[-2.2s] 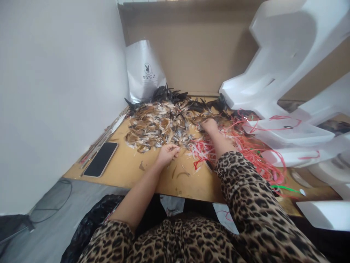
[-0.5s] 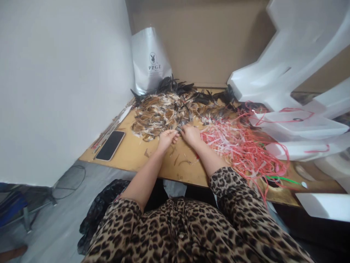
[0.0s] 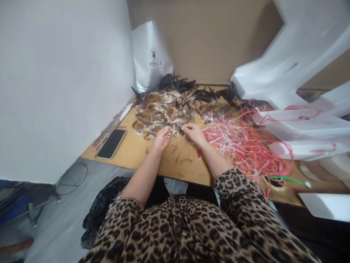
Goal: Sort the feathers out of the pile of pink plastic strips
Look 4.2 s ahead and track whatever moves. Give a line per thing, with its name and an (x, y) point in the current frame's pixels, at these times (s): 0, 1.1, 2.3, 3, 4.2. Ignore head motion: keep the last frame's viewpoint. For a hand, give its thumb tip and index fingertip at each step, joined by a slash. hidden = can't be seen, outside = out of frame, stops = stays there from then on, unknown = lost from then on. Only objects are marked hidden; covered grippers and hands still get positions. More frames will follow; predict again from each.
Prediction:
left hand: (169, 128)/(170, 128) (172, 129)/(172, 129) (175, 132)/(174, 132) stops
right hand: (182, 128)/(182, 129) (181, 127)/(182, 128) (176, 131)/(176, 133) (176, 133)/(176, 135) (176, 133)/(174, 135)

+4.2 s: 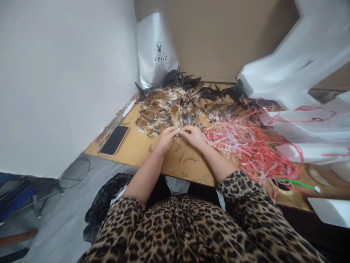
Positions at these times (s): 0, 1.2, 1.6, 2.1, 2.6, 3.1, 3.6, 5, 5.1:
right hand: (181, 132)/(179, 134) (188, 122)/(189, 124) (181, 130)/(183, 130) (182, 129)/(185, 130) (183, 129)/(185, 130) (195, 130)/(192, 130) (195, 131)/(192, 131) (182, 127)/(183, 128) (183, 126)/(184, 128)

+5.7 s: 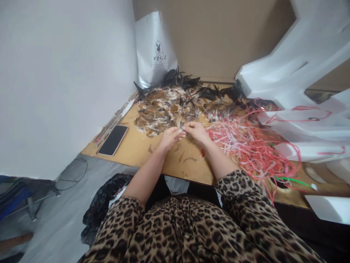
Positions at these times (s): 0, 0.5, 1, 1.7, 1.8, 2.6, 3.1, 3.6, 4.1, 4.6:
small bunch of brown and white feathers: (180, 124) (181, 124) (174, 122) (173, 122) (174, 122) (176, 122) (179, 123) (179, 124) (176, 123) (174, 122)
left hand: (183, 130)/(182, 130) (182, 131)/(182, 132) (172, 125)/(172, 126) (173, 125)/(173, 125) (175, 126)/(175, 126) (178, 128)/(178, 128) (179, 129)/(179, 129) (182, 131)/(183, 131) (178, 129)/(178, 129) (175, 127)/(175, 128)

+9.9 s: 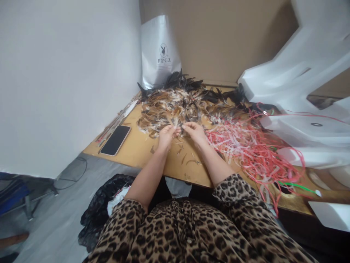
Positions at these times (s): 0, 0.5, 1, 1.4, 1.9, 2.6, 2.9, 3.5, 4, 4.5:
small bunch of brown and white feathers: (177, 121) (180, 123) (171, 121) (172, 121) (177, 123) (180, 125) (183, 127) (178, 123) (180, 122) (182, 124)
left hand: (177, 126)/(177, 127) (184, 131)/(183, 131) (170, 124)/(170, 125) (173, 125)/(172, 126) (179, 129)/(178, 129) (182, 131)/(180, 133) (185, 134)/(184, 134) (178, 128)/(177, 128) (182, 130)/(181, 130) (183, 132)/(183, 132)
right hand: (183, 126)/(185, 126) (183, 127)/(185, 130) (179, 136)/(180, 136) (187, 131)/(185, 131) (194, 129)/(192, 128) (194, 131)/(193, 130) (194, 130)/(193, 129) (191, 123)/(191, 125) (184, 127)/(185, 129) (183, 127)/(186, 130)

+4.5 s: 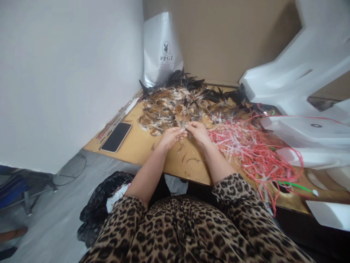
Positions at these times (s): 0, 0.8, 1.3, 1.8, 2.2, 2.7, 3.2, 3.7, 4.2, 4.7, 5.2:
right hand: (185, 126)/(187, 128) (182, 129)/(181, 131) (181, 131)/(178, 132) (197, 123)/(195, 123) (195, 128)/(194, 129) (197, 133)/(196, 133) (195, 132)/(195, 133) (191, 126)/(193, 127) (192, 129)/(189, 127) (190, 131)/(190, 132) (188, 130)/(189, 131)

